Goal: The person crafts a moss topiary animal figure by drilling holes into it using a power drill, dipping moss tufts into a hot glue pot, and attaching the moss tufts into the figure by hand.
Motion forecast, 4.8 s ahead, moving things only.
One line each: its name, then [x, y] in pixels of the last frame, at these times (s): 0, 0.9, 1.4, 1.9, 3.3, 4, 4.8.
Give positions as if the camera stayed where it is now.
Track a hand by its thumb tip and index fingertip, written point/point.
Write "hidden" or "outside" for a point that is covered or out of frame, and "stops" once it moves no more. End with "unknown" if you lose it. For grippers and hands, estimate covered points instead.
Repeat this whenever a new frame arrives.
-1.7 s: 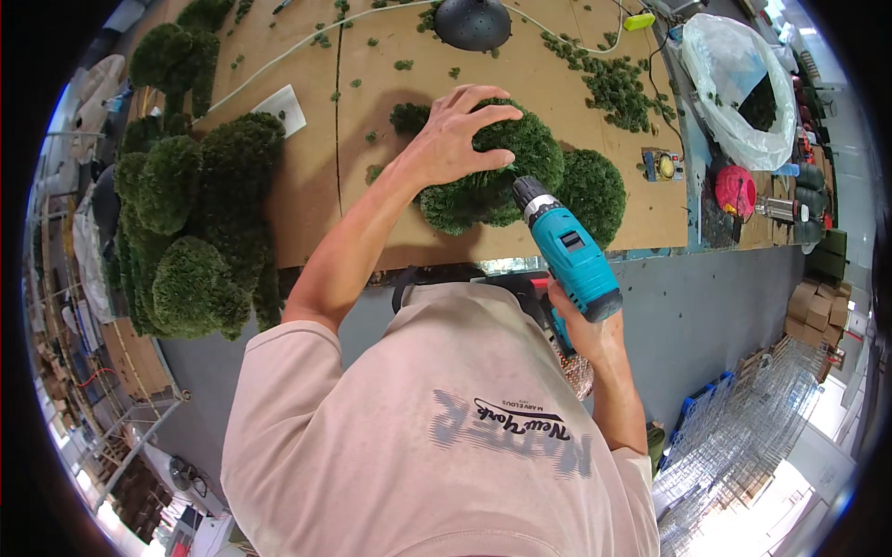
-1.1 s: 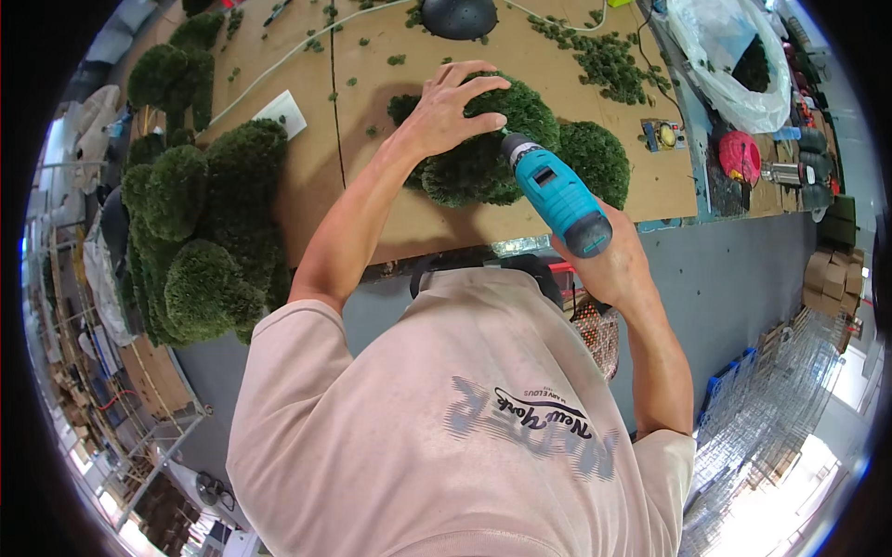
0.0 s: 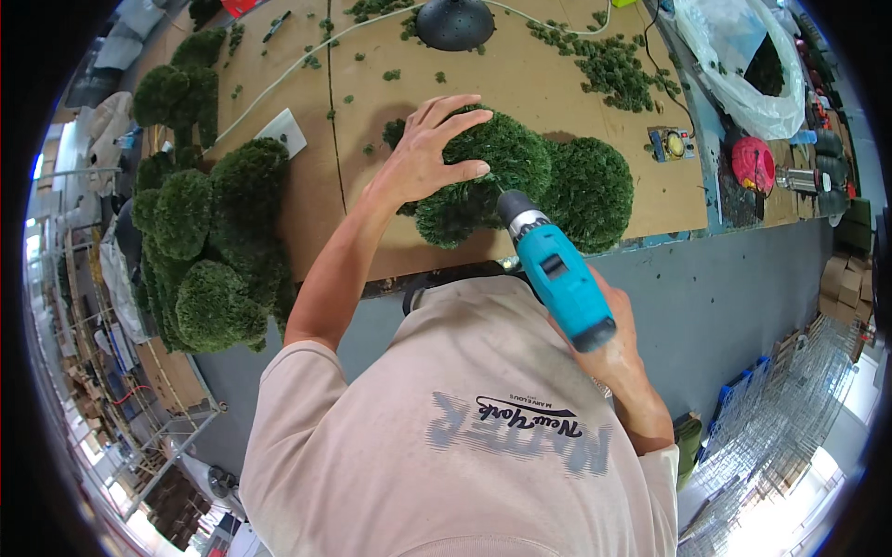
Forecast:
teal cordless drill: [557, 276] [645, 186] stops
small moss tuft: hidden hidden [637, 150] [671, 150] [679, 162] [674, 159] [687, 115]
left hand: [486, 174]/[490, 117] [554, 169]/[547, 99] [640, 197]/[646, 164] [665, 157]/[660, 149] [605, 184]/[602, 192] [609, 187]/[603, 196] [611, 183]/[614, 174]
right hand: [555, 310]/[564, 273] [645, 210]/[649, 186] [638, 164]/[640, 155] [680, 153]/[674, 154] [685, 162]/[682, 164] [677, 160]/[675, 161] [694, 121]/[691, 118]

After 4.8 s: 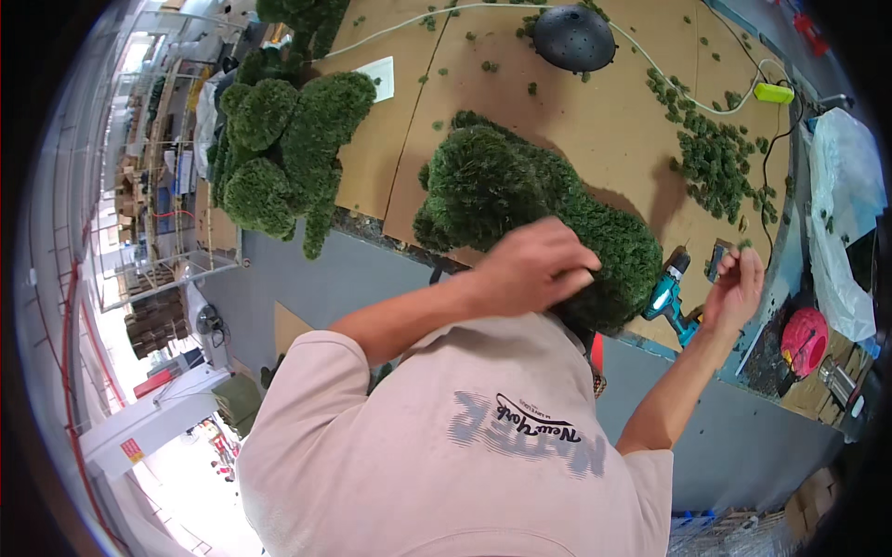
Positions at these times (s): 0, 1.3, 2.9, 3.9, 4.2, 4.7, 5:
small moss tuft: [744, 245] [522, 199] [516, 200] [513, 198] hidden hidden hidden
left hand: [580, 271]/[588, 264] [510, 185]/[520, 164] [510, 183]/[520, 166] [477, 192]/[503, 158] [466, 195]/[497, 159] [449, 232]/[451, 192] [522, 303]/[537, 287]
right hand: [748, 255]/[747, 250] [524, 208]/[526, 207] [514, 219]/[517, 209] [524, 228]/[517, 204] [517, 230]/[514, 208] [669, 184]/[675, 179] [667, 173]/[673, 174]

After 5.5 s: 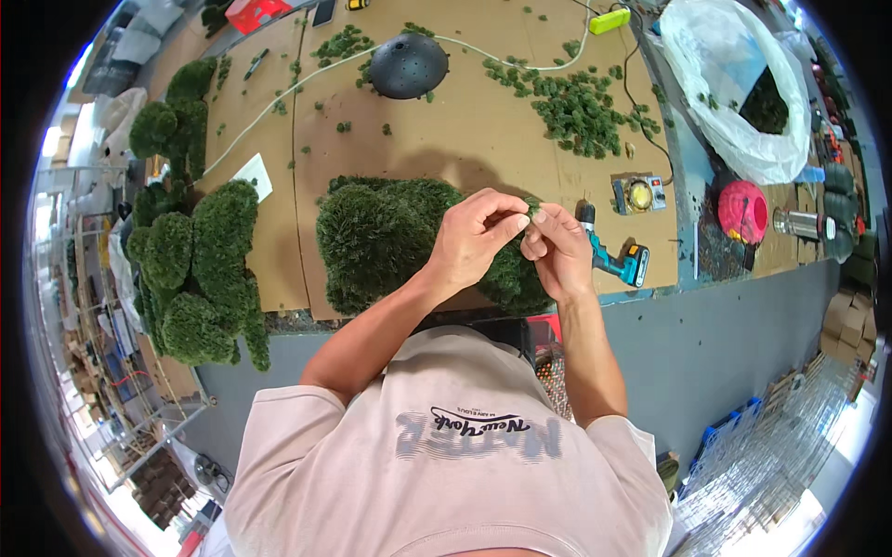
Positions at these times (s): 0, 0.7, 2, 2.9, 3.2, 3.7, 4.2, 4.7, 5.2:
small moss tuft: [534, 210] [507, 250] [647, 213] [640, 197] [635, 191] [533, 244] [431, 320] [387, 264] [392, 259]
left hand: [516, 220]/[516, 209] [498, 240]/[500, 245] [500, 274]/[493, 282] [499, 268]/[491, 274] [496, 278]/[489, 282] [379, 324]/[376, 316] [376, 249]/[373, 218] [382, 244]/[384, 214] [384, 245]/[389, 215]
right hand: [542, 212]/[536, 214] [511, 251]/[506, 249] [650, 217]/[649, 218] [648, 202]/[643, 200] [649, 194]/[647, 192] [544, 259]/[546, 250] [442, 329]/[446, 318] [392, 271]/[397, 264] [396, 263]/[403, 262]

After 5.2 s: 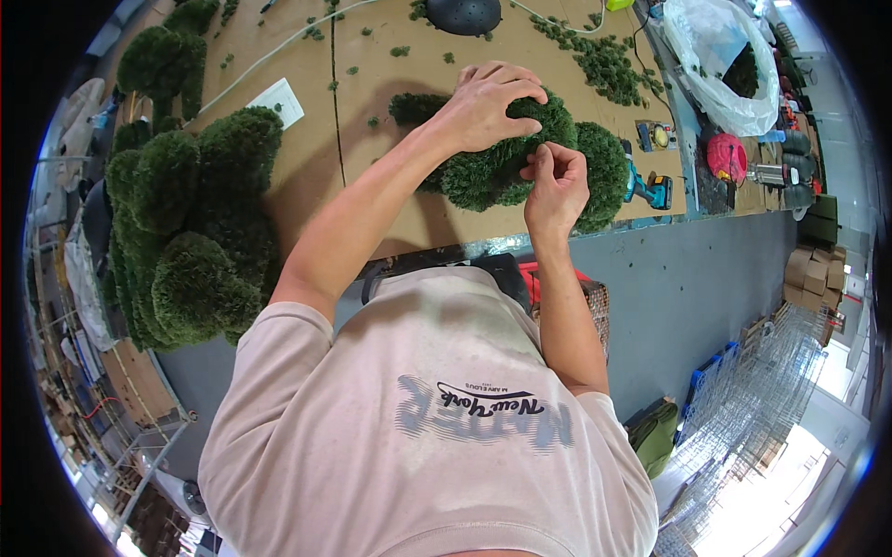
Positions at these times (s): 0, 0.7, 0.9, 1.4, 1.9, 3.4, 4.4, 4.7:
moss topiary animal figure: [513, 163] [515, 161] [514, 161] [514, 159] [510, 158] [531, 153] [537, 157] [540, 157]
left hand: [530, 130]/[537, 102] [533, 131]/[539, 104] [533, 131]/[540, 105] [530, 131]/[537, 103] [531, 127]/[536, 100] [525, 116]/[501, 69] [533, 133]/[539, 120] [534, 139]/[543, 120]
right hand: [544, 147]/[543, 150] [542, 145]/[544, 148] [539, 146]/[544, 148] [539, 145]/[540, 149] [534, 142]/[550, 147] [580, 130]/[579, 138] [544, 130]/[552, 116] [543, 132]/[552, 118]

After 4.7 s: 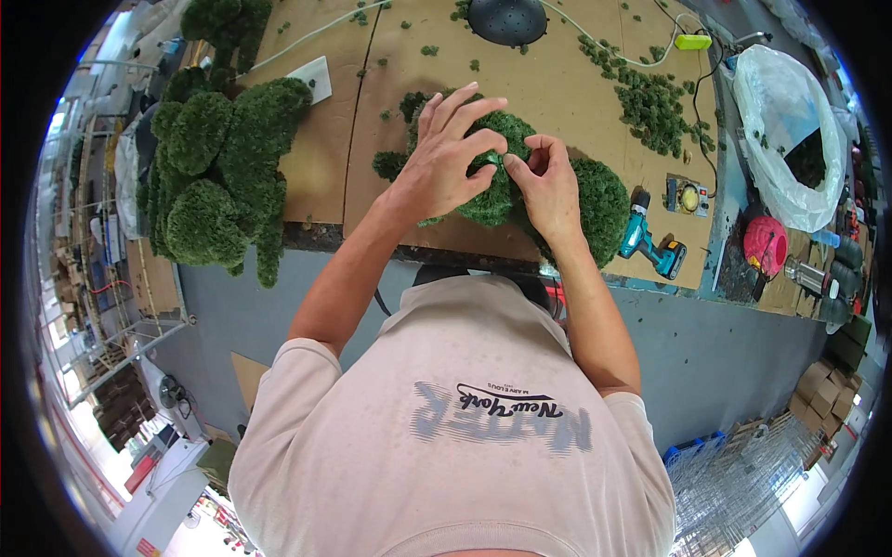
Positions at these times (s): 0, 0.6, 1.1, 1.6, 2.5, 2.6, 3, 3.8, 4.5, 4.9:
teal cordless drill: [637, 233] [635, 229] [652, 221] [631, 212] [574, 215] [570, 210] [555, 203] [699, 243] [630, 256] [625, 243]
moss topiary animal figure: [510, 187] [529, 184] [528, 179] [513, 182] [498, 180] [492, 182] [494, 176] stops
left hand: [486, 168]/[496, 150] [486, 165]/[492, 147] [483, 168]/[490, 154] [485, 149]/[491, 144] [485, 153]/[495, 146] [487, 154]/[495, 147] [487, 153]/[496, 146] [420, 97]/[431, 85] [361, 122]/[360, 115] [386, 123]/[385, 123]
right hand: [507, 162]/[530, 148] [649, 238]/[656, 223] [653, 243]/[665, 226] [606, 248]/[608, 232] [588, 254]/[585, 219] [593, 251]/[588, 214] [583, 247]/[581, 213] [656, 277]/[659, 255] [637, 280]/[646, 253] [632, 266]/[644, 237]

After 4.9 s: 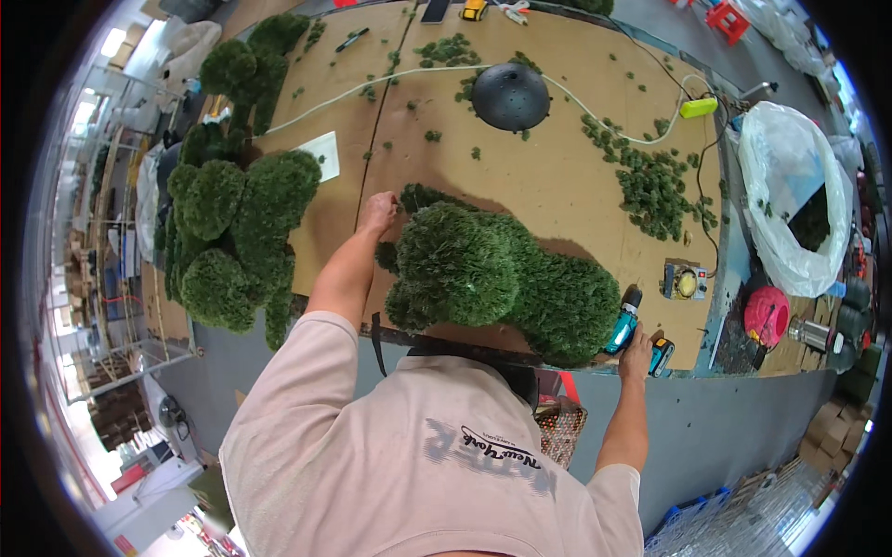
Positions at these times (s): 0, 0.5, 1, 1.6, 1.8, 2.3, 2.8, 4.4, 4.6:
teal cordless drill: [623, 329] [625, 323] [627, 331] [647, 348] stops
small moss tuft: hidden hidden [406, 205] [459, 284] [490, 315] [600, 332] [635, 336] [689, 287] [691, 279]
left hand: [395, 203]/[394, 201] [372, 203]/[370, 200] [402, 209]/[405, 204] [440, 267]/[449, 234] [482, 326]/[503, 295] [587, 336]/[593, 324] [639, 330]/[638, 332] [563, 342]/[563, 341] [560, 345]/[559, 344]
right hand: [628, 352]/[642, 323] [634, 348]/[654, 334] [626, 360]/[642, 349] [513, 335]/[533, 305] [489, 338]/[492, 313] [587, 342]/[604, 328] [628, 346]/[642, 324] [693, 290]/[691, 287] [702, 288]/[699, 282]

